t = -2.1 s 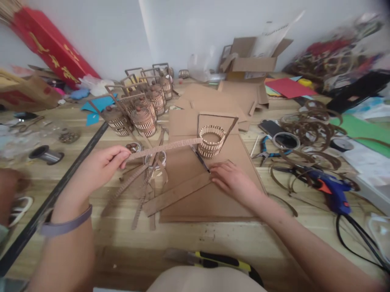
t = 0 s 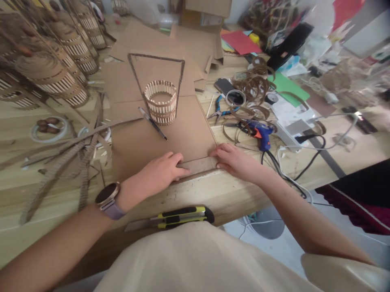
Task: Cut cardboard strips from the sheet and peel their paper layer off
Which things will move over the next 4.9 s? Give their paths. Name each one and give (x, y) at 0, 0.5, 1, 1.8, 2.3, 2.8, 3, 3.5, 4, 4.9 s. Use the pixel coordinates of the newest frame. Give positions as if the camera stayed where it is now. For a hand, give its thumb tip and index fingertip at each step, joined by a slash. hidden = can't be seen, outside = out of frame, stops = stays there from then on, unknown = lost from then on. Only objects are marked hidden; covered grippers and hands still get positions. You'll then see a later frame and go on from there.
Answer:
wide flat cardboard guide strip: (190, 168) (184, 169) (183, 171) (184, 169) stops
yellow and black utility knife: (178, 217) (168, 220) (226, 186) hidden hidden hidden hidden hidden hidden hidden
left hand: (177, 174)/(189, 175) (178, 176)/(188, 174) (175, 175)/(189, 173) (169, 173)/(187, 177) (168, 174)/(184, 180) (167, 173)/(192, 175) (166, 172)/(192, 176) (168, 172)/(191, 176) (173, 179)/(189, 174) (169, 173)/(191, 176)
right hand: (217, 164)/(208, 159) (175, 229)/(175, 210) (224, 187)/(214, 185) (216, 170)/(203, 172) (218, 172)/(200, 176) (218, 171)/(207, 174) (227, 167)/(217, 173) (241, 162)/(232, 167) (245, 163)/(242, 164) (254, 158)/(246, 155)

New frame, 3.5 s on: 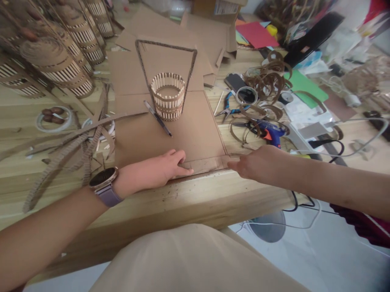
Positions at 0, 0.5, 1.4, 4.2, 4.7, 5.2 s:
wide flat cardboard guide strip: (190, 166) (191, 166) (190, 166) (177, 170) (164, 174) (153, 176)
left hand: (172, 169)/(194, 174) (176, 177)/(193, 172) (172, 170)/(194, 174) (153, 173)/(173, 175) (134, 180)/(153, 176) (137, 181)/(144, 178)
right hand: (249, 164)/(239, 168) (253, 165)/(249, 165) (262, 160)/(254, 156) (257, 163)/(253, 160) (203, 176)/(202, 177) (178, 178)/(164, 178)

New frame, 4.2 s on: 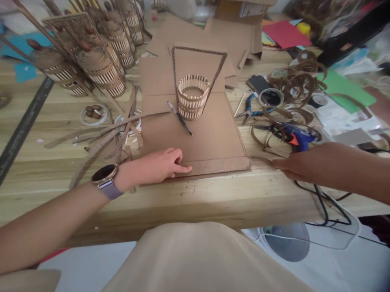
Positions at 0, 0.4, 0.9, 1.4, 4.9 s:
wide flat cardboard guide strip: (195, 167) (179, 171) (165, 173) (161, 170) (175, 173)
left hand: (173, 168)/(191, 171) (156, 172)/(173, 171) (159, 173)/(165, 171) (147, 172)/(165, 175) (140, 166)/(165, 172)
right hand: (280, 168)/(276, 165) (222, 175)/(221, 176) (197, 174)/(183, 174) (193, 175)/(174, 174) unknown

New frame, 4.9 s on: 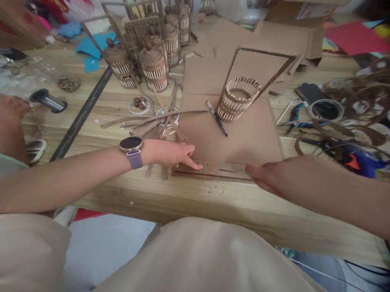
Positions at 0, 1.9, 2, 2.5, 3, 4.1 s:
wide flat cardboard guide strip: (219, 170) (238, 159) (238, 144) (236, 140) stops
yellow and black utility knife: hidden hidden (349, 188) (303, 168) (268, 137) (283, 134)
large cardboard sheet: (227, 142) (227, 142) (227, 142) (227, 142) (227, 142) (244, 147)
left hand: (176, 157)/(196, 168) (196, 161)/(202, 157) (196, 155)/(200, 150) (195, 179)/(196, 171) (175, 171)/(170, 167) (192, 178)/(195, 187)

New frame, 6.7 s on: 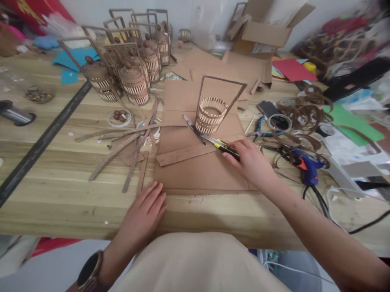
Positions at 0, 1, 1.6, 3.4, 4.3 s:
yellow and black utility knife: (230, 151) (169, 188) (161, 189) (208, 180) (160, 189)
right hand: (225, 153)/(226, 150) (188, 188)/(180, 190) (186, 190)/(178, 191) (217, 185)/(207, 185) (187, 195)/(177, 192)

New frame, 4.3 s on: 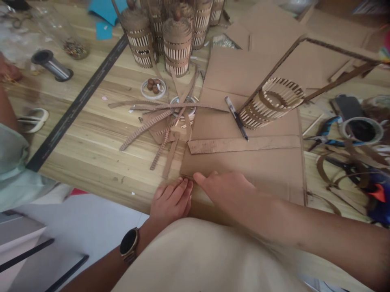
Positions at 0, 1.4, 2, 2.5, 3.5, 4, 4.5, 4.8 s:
yellow and black utility knife: (194, 179) hidden hidden hidden (374, 238) outside outside (352, 227)
left hand: (188, 192)/(194, 182) (215, 194)/(222, 187) (208, 192)/(218, 185) (211, 192)/(220, 185) (233, 196)/(228, 194) (234, 195)/(228, 194) (226, 195)/(231, 192) (227, 194)/(231, 191)
right hand: (217, 190)/(205, 183) (281, 208)/(253, 199) (318, 224)/(275, 207) (352, 235)/(323, 224) (290, 209)/(263, 200) (362, 243)/(320, 230) (302, 211)/(281, 204) (280, 203)/(265, 202)

